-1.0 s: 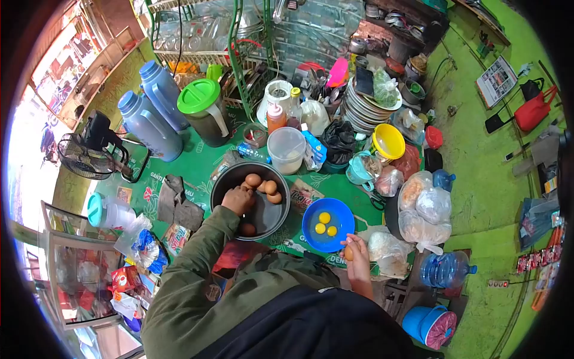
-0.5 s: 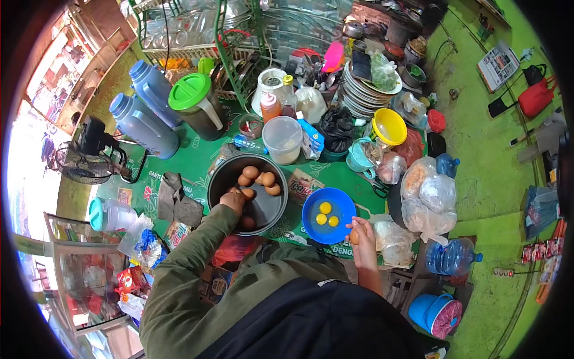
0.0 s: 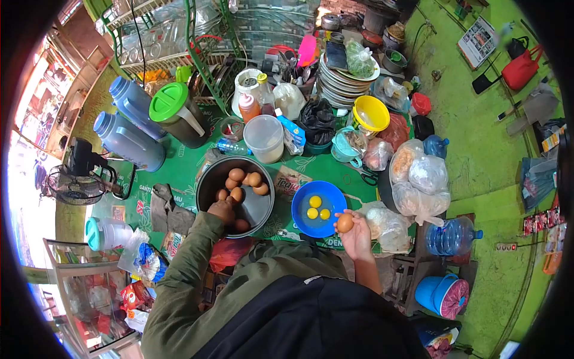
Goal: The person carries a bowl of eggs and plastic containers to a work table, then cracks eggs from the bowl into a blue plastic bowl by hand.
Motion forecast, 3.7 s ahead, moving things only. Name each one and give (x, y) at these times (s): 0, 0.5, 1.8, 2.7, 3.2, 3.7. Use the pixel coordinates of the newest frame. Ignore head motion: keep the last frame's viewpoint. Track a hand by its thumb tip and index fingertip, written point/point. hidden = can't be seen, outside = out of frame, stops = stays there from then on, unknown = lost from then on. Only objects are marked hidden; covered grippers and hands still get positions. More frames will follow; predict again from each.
brown egg: (344, 223) (342, 215) (334, 201) (336, 208) stops
brown egg: (231, 202) (292, 201) (317, 200) (323, 198) stops
left hand: (233, 213)/(229, 201) (289, 199)/(301, 188) (315, 196)/(320, 189) (321, 210)/(322, 189) (320, 207)/(320, 186) (318, 206)/(317, 187)
right hand: (355, 217)/(345, 210) (338, 217)/(340, 205) (328, 208)/(341, 194) (324, 208)/(329, 191) stops

